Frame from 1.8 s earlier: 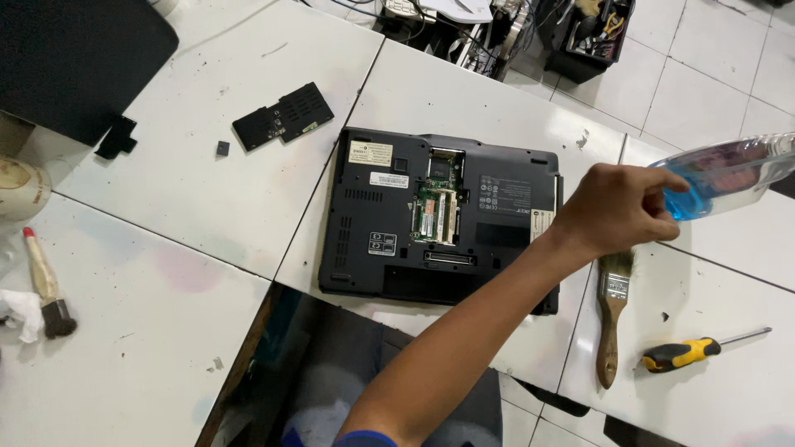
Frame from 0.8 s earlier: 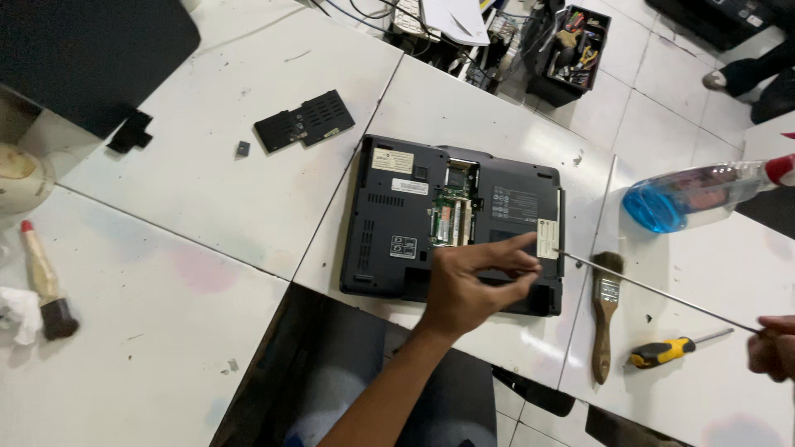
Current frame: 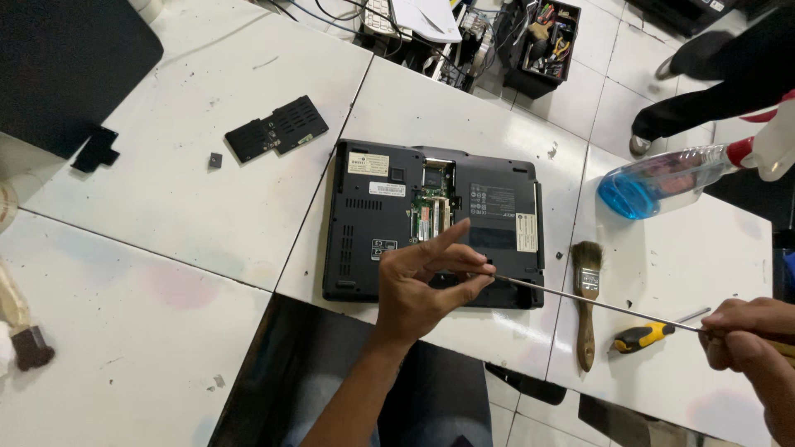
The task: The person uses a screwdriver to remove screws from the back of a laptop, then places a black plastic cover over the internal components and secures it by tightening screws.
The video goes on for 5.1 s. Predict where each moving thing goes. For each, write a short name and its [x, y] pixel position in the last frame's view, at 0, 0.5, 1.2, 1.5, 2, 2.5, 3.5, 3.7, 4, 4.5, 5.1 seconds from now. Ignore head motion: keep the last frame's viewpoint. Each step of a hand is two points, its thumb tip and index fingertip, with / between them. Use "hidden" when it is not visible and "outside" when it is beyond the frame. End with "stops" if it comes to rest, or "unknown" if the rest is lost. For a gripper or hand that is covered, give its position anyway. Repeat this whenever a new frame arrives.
long yellow-handled screwdriver: [665, 322] [610, 302] [552, 158] [541, 150] [546, 152] [557, 149] [575, 185] [566, 189] [528, 152] [494, 135] [483, 138]
left hand: [492, 287]/[472, 229] [458, 282]/[461, 231] [411, 152]/[410, 65] [420, 168]/[409, 124] [422, 149]/[419, 135] [417, 140]/[414, 139] [428, 182]/[427, 177] [421, 189]/[420, 190] [411, 167]/[409, 160] [445, 164]/[449, 126] [411, 183]/[408, 160]
right hand: [738, 334]/[709, 321] [666, 305]/[651, 298] [595, 152]/[599, 165] [583, 143]/[587, 155] [590, 139]/[593, 153] [608, 134]/[613, 152] [629, 173]/[632, 186] [610, 183]/[624, 183] [559, 133]/[561, 145] [506, 126]/[514, 127] [493, 124]/[504, 128]

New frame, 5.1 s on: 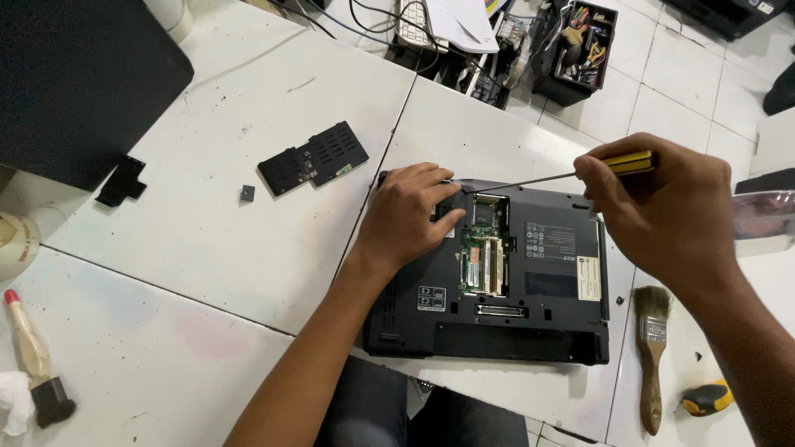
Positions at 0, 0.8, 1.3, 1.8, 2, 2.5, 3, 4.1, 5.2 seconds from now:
long yellow-handled screwdriver: [562, 176] [592, 169] [650, 163] [667, 184] [677, 194] [677, 209] [692, 216] [673, 202] [564, 166]
left hand: [461, 213]/[458, 188] [476, 197]/[471, 190] [468, 163]/[464, 154] [456, 179]/[469, 174] [453, 177]/[464, 171] [457, 184]/[468, 176] [470, 191]/[478, 180] [493, 179]/[500, 143] [460, 252]/[465, 213]
right hand: [576, 162]/[588, 166] [625, 140]/[627, 158] [718, 135]/[704, 153] [756, 169]/[736, 177] [775, 183]/[747, 188] [776, 201]/[749, 208] [790, 208]/[761, 208] [761, 203]/[741, 210] [588, 158]/[592, 161]

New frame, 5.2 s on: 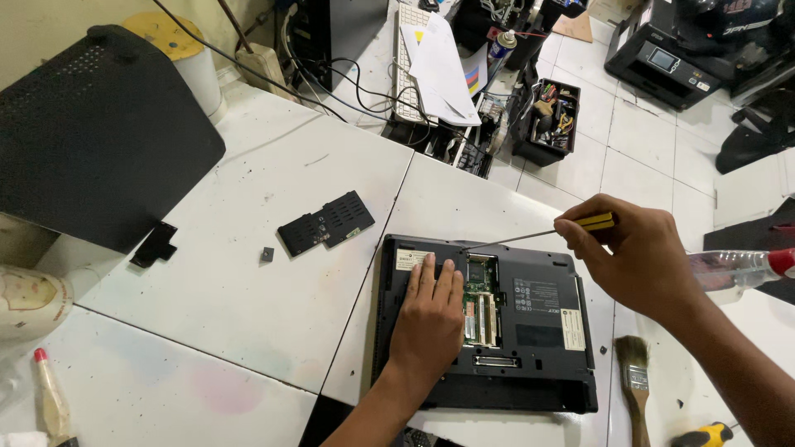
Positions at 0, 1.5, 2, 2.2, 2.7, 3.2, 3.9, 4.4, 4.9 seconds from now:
long yellow-handled screwdriver: [540, 233] [502, 234] [504, 231] [495, 233] [506, 234] [498, 224] [507, 231] [508, 223] [522, 211]
left hand: [456, 306]/[459, 270] [460, 303]/[460, 271] [464, 307]/[458, 271] [464, 307]/[458, 272] [463, 307]/[457, 271] [460, 306]/[458, 271] [454, 302]/[456, 271] [455, 299]/[459, 268] [456, 281]/[463, 256]
right hand: [559, 228]/[563, 230] [503, 212]/[517, 237] [520, 226]/[527, 220] [507, 230]/[509, 217] [531, 232]/[511, 228] [508, 218]/[502, 207] [524, 217]/[521, 211] [536, 211]/[516, 202] [553, 184]/[540, 187]

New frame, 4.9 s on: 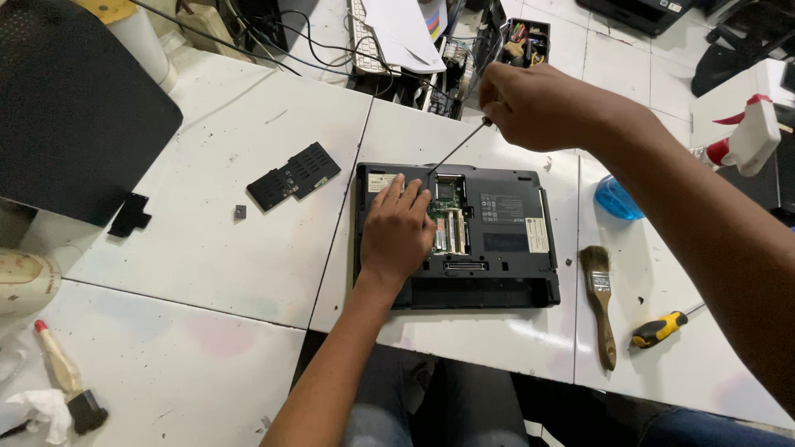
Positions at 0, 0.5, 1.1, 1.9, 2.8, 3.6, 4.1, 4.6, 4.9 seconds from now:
long yellow-handled screwdriver: [472, 135] [457, 132] [450, 134] [460, 130] [451, 131] [455, 127] [457, 127] [449, 130] [465, 127]
right hand: [496, 103]/[487, 109] [474, 112]/[468, 118] [448, 96]/[476, 111] [469, 112]/[469, 115] [452, 117]/[470, 115] [449, 93]/[468, 92] [454, 93]/[464, 94] [443, 98]/[467, 107] [490, 119]/[473, 104]

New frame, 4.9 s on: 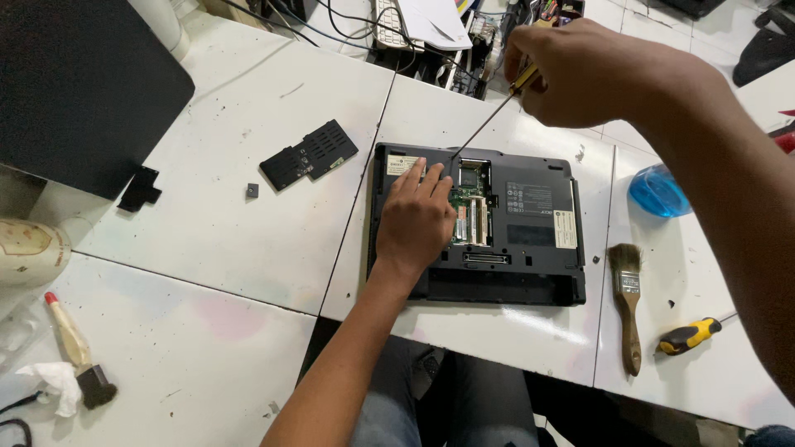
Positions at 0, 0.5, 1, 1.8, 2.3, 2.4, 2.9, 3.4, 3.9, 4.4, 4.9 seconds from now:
long yellow-handled screwdriver: [501, 107] [486, 116] [476, 117] [499, 111] [474, 117] [479, 108] [473, 107] [481, 112] [486, 109] [505, 107] [493, 111]
left hand: [448, 205]/[449, 178] [449, 205]/[450, 178] [449, 204]/[451, 179] [452, 207]/[451, 180] [453, 240]/[449, 183] [464, 243]/[445, 190] [484, 205]/[451, 183] [474, 203]/[453, 180] [465, 209]/[449, 177] [463, 209]/[448, 178] [470, 214]/[451, 178]
right hand: [530, 99]/[511, 81] [501, 91]/[498, 88] [483, 63]/[487, 68] [498, 68]/[544, 100] [483, 77]/[485, 81] [480, 68]/[499, 82] [467, 65]/[466, 69] [491, 72]/[477, 45] [485, 63]/[504, 74] [511, 57]/[529, 77] [486, 66]/[512, 86]

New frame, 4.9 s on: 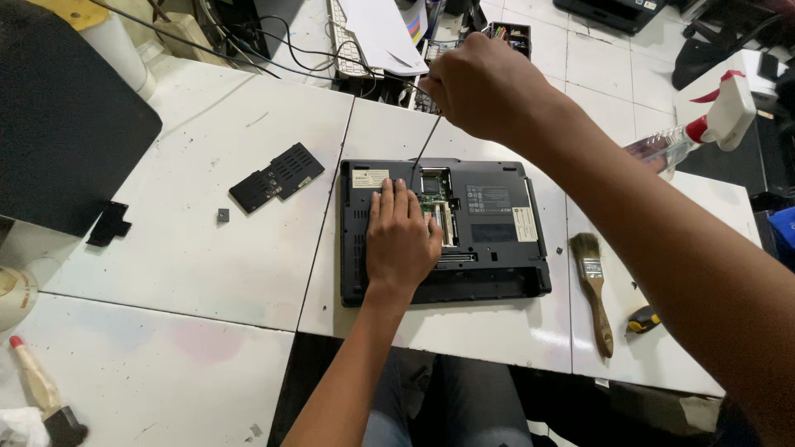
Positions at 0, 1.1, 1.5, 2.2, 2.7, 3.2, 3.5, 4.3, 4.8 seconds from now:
long yellow-handled screwdriver: [436, 123] [425, 123] [434, 127] [439, 123] [451, 119] [449, 118] [454, 114] [504, 122] [525, 134]
left hand: [433, 222]/[411, 190] [475, 274]/[456, 215] [474, 274]/[455, 216] [474, 274]/[452, 215] [393, 173]/[398, 163] [397, 176]/[403, 166] [397, 176]/[403, 162] [428, 189]/[408, 191] [482, 274]/[488, 238]
right hand: [424, 84]/[450, 100] [416, 82]/[431, 92] [440, 103]/[441, 116] [451, 101]/[452, 96] [464, 86]/[468, 89] [472, 106]/[455, 103] [477, 98]/[460, 96] [525, 111]/[516, 105] [547, 128]/[542, 117]

